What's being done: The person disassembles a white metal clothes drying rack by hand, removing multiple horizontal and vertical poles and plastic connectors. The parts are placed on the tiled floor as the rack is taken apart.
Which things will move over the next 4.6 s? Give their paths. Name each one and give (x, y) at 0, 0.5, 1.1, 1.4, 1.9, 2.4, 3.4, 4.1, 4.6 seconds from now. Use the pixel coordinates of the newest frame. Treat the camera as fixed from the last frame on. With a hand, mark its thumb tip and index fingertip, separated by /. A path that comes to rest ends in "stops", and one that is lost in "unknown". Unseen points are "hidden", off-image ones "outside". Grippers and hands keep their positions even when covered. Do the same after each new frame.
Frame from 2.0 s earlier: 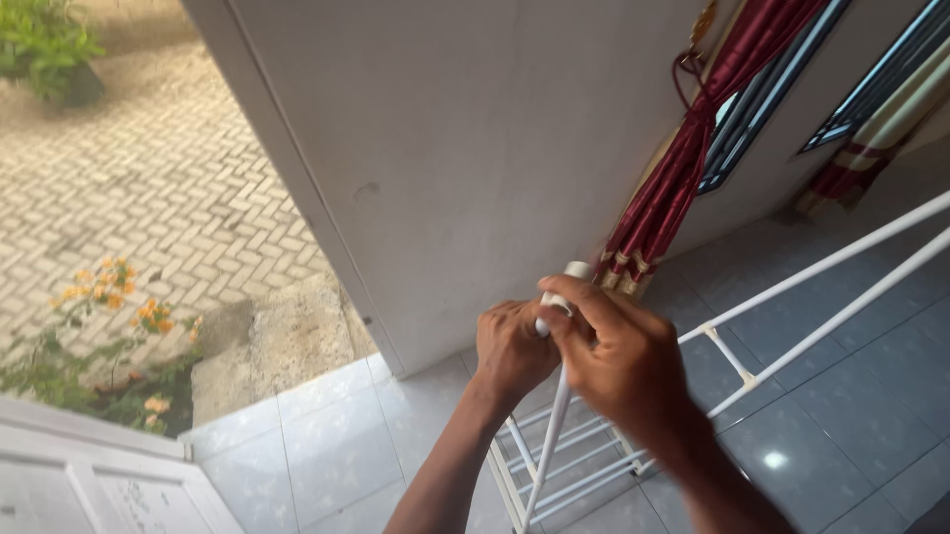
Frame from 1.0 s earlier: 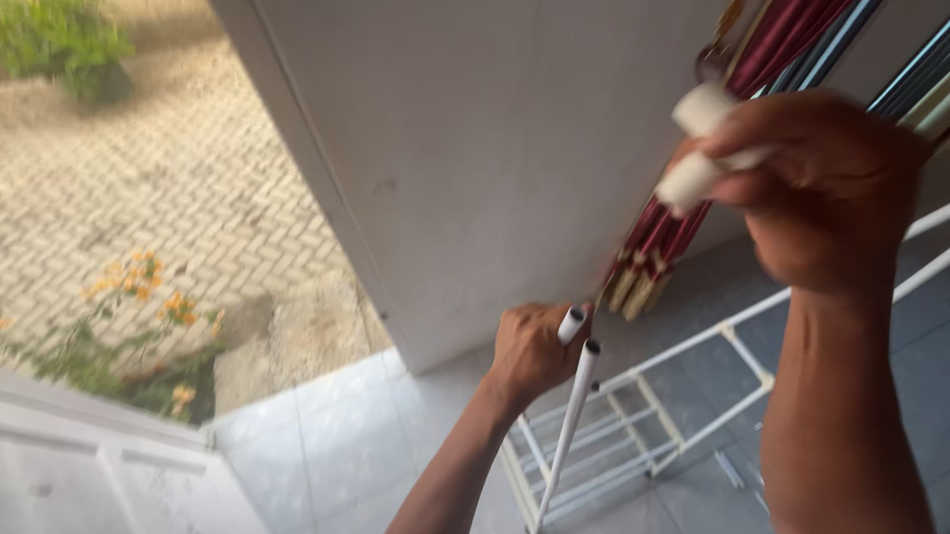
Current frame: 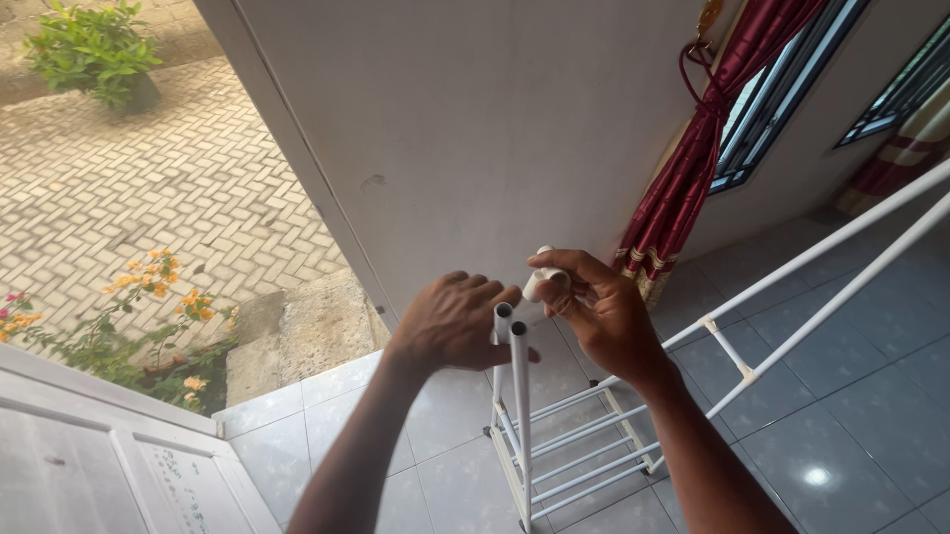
white plastic connector: (543, 277) (577, 306) (698, 437) (838, 515) outside (900, 512) (730, 450) (728, 415) (728, 415)
white plastic connector: hidden hidden (662, 431) (818, 480) outside (900, 498) (728, 448) (717, 417) (717, 417)
long white metal pole: (500, 363) (393, 284) stops
left hand: (534, 358)/(500, 316) (485, 345)/(467, 332) (635, 443)/(639, 427) (780, 486)/(782, 473) outside/(941, 532) (858, 524)/(850, 508) (712, 469)/(699, 459) (719, 467)/(707, 455) (799, 500)/(786, 489)
right hand: (540, 294)/(531, 265) (581, 316)/(571, 293) (675, 461)/(674, 428) (802, 533)/(799, 501) outside (837, 527)/(851, 513) (707, 463)/(716, 452) (724, 478)/(735, 457) (815, 501)/(818, 480)

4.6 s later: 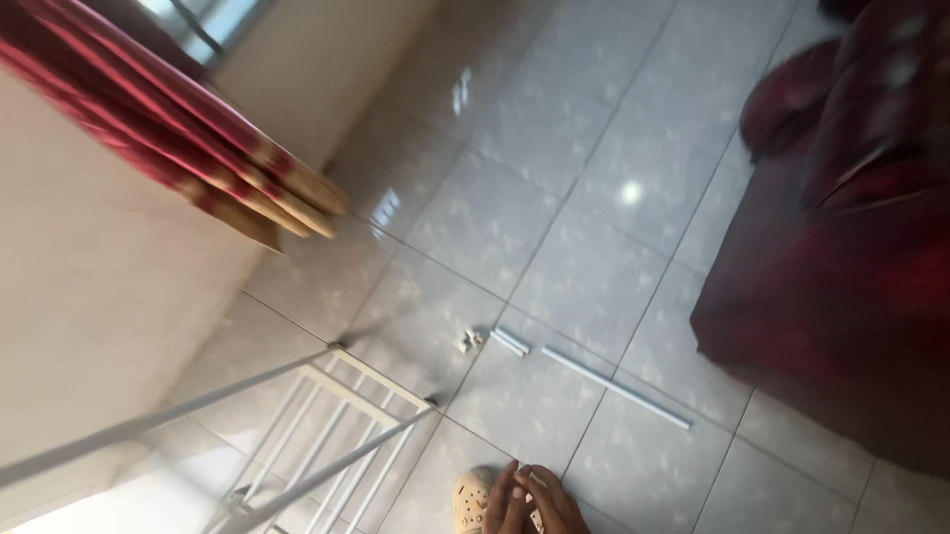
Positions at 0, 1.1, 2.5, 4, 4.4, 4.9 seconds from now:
left hand: (518, 484)/(515, 459) outside outside outside outside outside
right hand: (520, 499)/(521, 464) outside outside outside outside outside

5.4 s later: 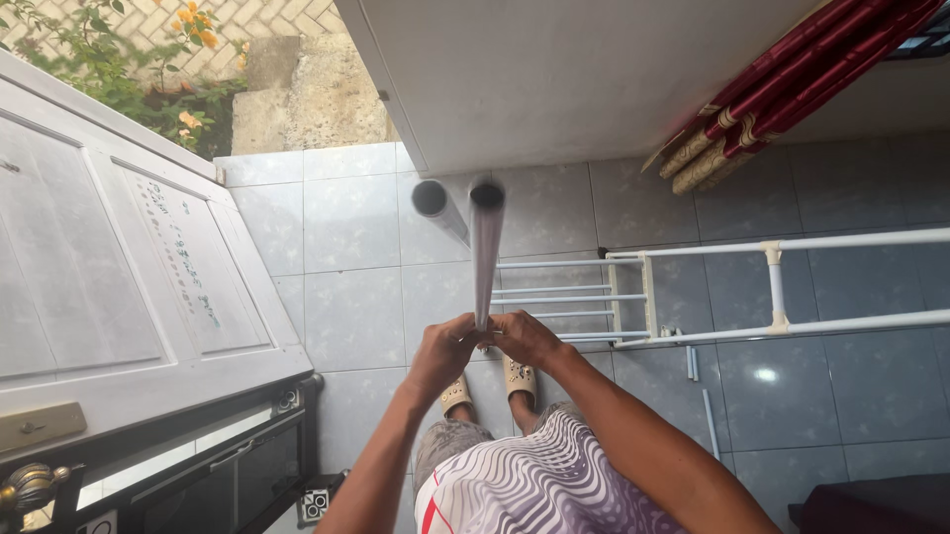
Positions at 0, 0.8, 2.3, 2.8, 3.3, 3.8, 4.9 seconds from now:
long white metal pole: (484, 261) (471, 264) (519, 202) (572, 251) (388, 381) (449, 282) (450, 289)
long white metal pole: (445, 217) (445, 217) (445, 217) (445, 217) (445, 217) (409, 250) (405, 220)
left hand: (486, 331)/(489, 323) (486, 336)/(493, 314) (525, 350)/(514, 331) (557, 333)/(555, 304) (415, 380)/(417, 375) (471, 283)/(478, 295) (464, 275)/(477, 286)
right hand: (477, 341)/(474, 337) (480, 337)/(474, 336) (530, 319)/(501, 295) (528, 373)/(525, 361) (496, 311)/(500, 281) (447, 241)/(455, 263) (453, 262)/(461, 250)

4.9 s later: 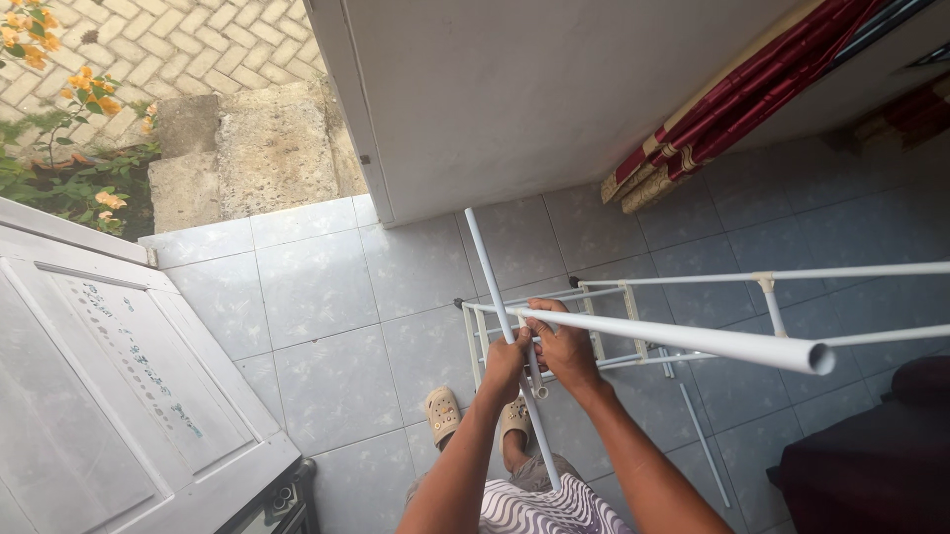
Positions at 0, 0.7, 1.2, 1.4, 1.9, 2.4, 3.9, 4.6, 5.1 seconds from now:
long white metal pole: (512, 344) (511, 345) (550, 322) (619, 314) (730, 319) (730, 356) (741, 370) (734, 368) (750, 371)
long white metal pole: (661, 334) (749, 401) (713, 229) (703, 244) (849, 284) (807, 331) (792, 348) (781, 345) (803, 342)
long white metal pole: (883, 337) (883, 337) (883, 337) (883, 337) (883, 337) (933, 247) (901, 287) (916, 280) outside
left hand: (525, 329)/(538, 336) (524, 329)/(536, 337) (568, 348)/(560, 329) (650, 339)/(635, 308) (760, 333)/(750, 331) (758, 346)/(746, 344) (741, 341)/(746, 342) (742, 348)/(744, 344) (752, 338)/(752, 339)
right hand: (531, 322)/(532, 309) (547, 314)/(543, 308) (600, 357)/(600, 351) (605, 383)/(611, 366) (787, 392)/(785, 373) (837, 329)/(843, 311) (830, 348)/(819, 340) (826, 343)/(833, 333) (877, 342)/(870, 333)

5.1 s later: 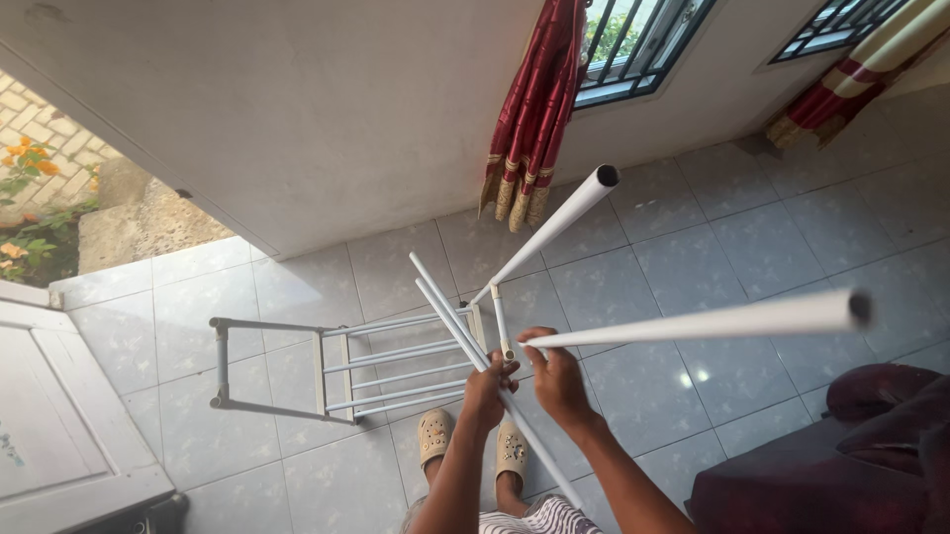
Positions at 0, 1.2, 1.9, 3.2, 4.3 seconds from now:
long white metal pole: (497, 390) (470, 378) (476, 343) (487, 339) (489, 337)
long white metal pole: (478, 353) (470, 355) (472, 329) (484, 326) (484, 324)
long white metal pole: (690, 325) (459, 337) (459, 314) (463, 306) (465, 300)
long white metal pole: (549, 230) (549, 230) (567, 258) (609, 301) (635, 299)
left hand: (497, 354)/(505, 356) (497, 409)/(501, 395) (493, 329)/(488, 334) (501, 323)/(505, 331) (502, 325)/(506, 326)
right hand: (527, 346)/(524, 337) (508, 472)/(507, 452) (499, 297)/(502, 285) (489, 287)/(490, 300) (505, 275)/(497, 296)

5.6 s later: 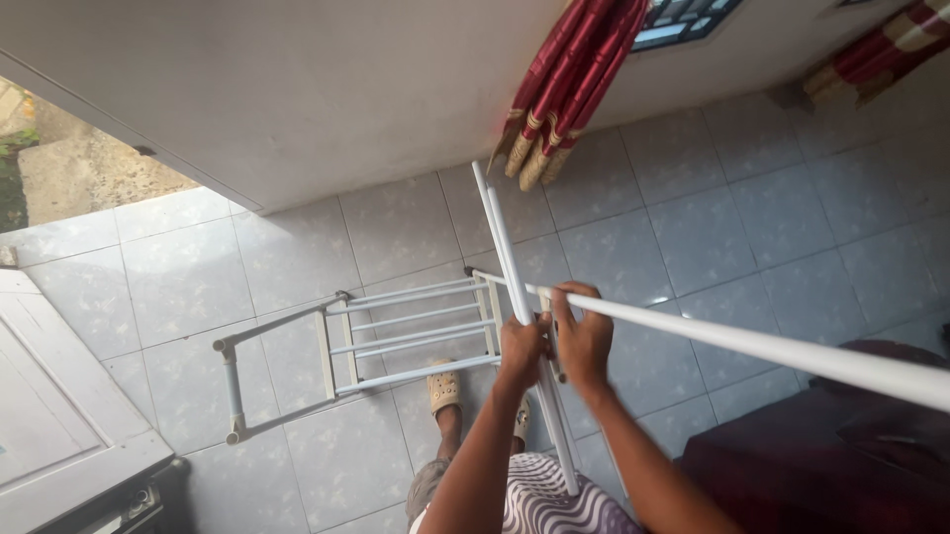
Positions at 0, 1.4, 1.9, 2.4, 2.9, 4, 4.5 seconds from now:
long white metal pole: (530, 334) (529, 334) (517, 337) (521, 343) (608, 379) (594, 422) (559, 433)
long white metal pole: (524, 319) (524, 319) (514, 321) (535, 319) (637, 365) (597, 424) (563, 434)
long white metal pole: (518, 307) (519, 307) (508, 312) (517, 294) (618, 328) (592, 420) (560, 432)
long white metal pole: (742, 343) (740, 371) (805, 252) (616, 241) (623, 349) (598, 422) (562, 437)
left hand: (547, 312)/(544, 319) (547, 314)/(547, 324) (538, 323)/(534, 323) (564, 357)/(563, 344) (667, 417)/(654, 413) (610, 473)/(603, 467) (563, 416)/(560, 418)
right hand: (549, 292)/(557, 290) (552, 291)/(546, 300) (593, 286)/(589, 314) (615, 398)/(594, 383) (638, 477)/(602, 462) (571, 502)/(588, 489) (575, 485)/(583, 475)

